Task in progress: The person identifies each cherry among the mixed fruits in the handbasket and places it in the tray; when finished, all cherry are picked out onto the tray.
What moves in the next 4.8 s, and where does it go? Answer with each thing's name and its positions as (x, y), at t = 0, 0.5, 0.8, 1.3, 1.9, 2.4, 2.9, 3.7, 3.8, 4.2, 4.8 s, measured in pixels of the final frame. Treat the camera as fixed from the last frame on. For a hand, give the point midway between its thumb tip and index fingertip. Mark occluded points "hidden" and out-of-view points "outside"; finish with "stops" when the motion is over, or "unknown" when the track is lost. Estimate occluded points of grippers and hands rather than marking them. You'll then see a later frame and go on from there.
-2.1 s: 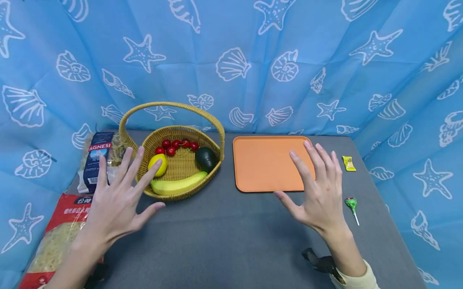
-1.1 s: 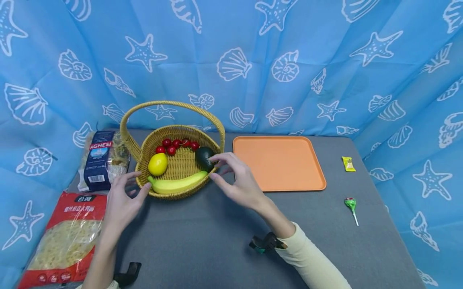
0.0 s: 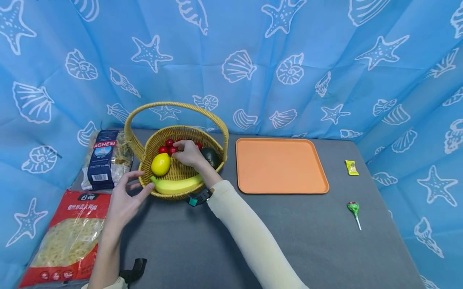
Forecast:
red cherry: (173, 150) (174, 150) (175, 151) (204, 167) (249, 153) (248, 144) stops
right hand: (177, 150) (175, 151) (176, 152) (201, 170) (250, 154) (250, 144) (251, 143) (213, 165) (203, 163) (184, 144) (181, 147)

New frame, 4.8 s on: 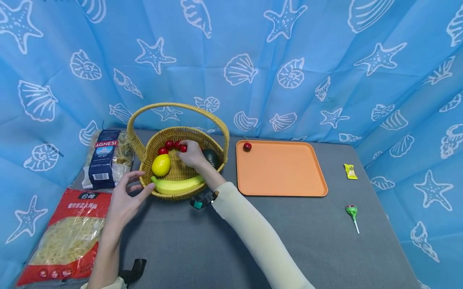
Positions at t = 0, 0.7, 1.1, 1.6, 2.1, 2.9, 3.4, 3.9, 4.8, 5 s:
red cherry: (183, 148) (185, 154) (224, 171) (261, 151) stops
red cherry: (198, 151) (198, 151) (198, 151) (198, 151) (198, 151) (198, 151) (198, 151) hidden hidden (174, 168)
right hand: (182, 148) (186, 154) (223, 173) (263, 152) (266, 146) (264, 146) (202, 166) (177, 152) (177, 157) (178, 166)

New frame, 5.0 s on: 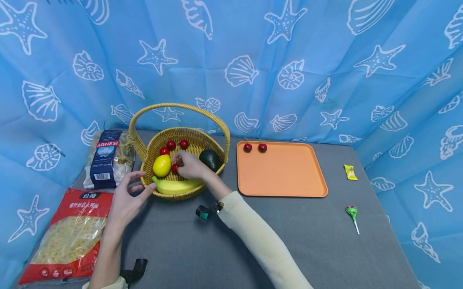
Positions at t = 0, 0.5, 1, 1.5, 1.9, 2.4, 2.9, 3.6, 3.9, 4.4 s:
red cherry: (175, 169) (174, 170) (176, 164) (211, 174) (262, 154) (275, 147) stops
right hand: (179, 166) (178, 170) (178, 165) (212, 176) (264, 155) (279, 146) (279, 148) (254, 155) (219, 166) (185, 149)

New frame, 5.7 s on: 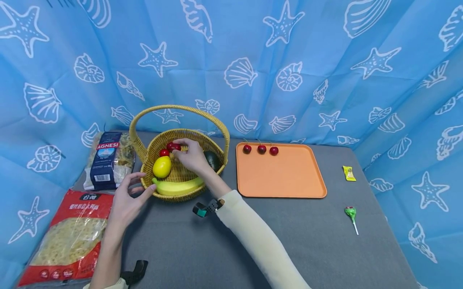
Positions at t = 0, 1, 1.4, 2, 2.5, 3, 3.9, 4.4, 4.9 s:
red cherry: (176, 148) (249, 164) (247, 167) stops
red cherry: (170, 146) (170, 146) (170, 146) (170, 146) (170, 146) (170, 146) (170, 148) (174, 150) (182, 158)
right hand: (178, 147) (250, 164) (248, 167) (250, 167) (240, 166) (192, 163) (175, 148) (174, 151) (183, 159)

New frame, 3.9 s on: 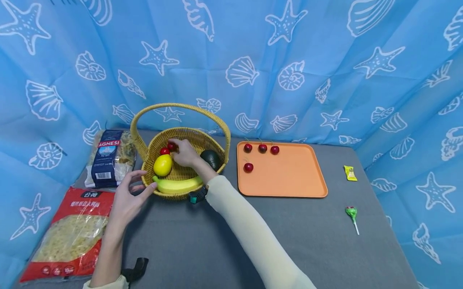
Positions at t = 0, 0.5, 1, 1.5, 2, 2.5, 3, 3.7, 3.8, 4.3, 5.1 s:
red cherry: (171, 146) (175, 149) (183, 156) (235, 165) (263, 166) stops
right hand: (176, 146) (175, 149) (184, 158) (236, 168) (266, 165) (266, 165) (258, 160) (184, 156) (179, 152) (173, 145) (168, 147)

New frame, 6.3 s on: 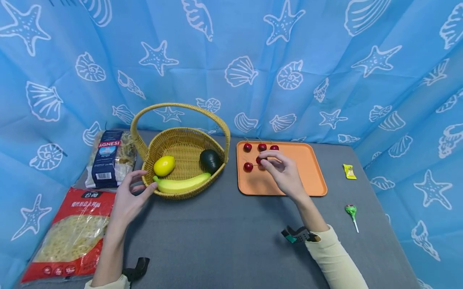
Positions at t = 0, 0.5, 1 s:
red cherry: (260, 160) (276, 162) (278, 164)
right hand: (264, 160) (280, 163) (279, 164)

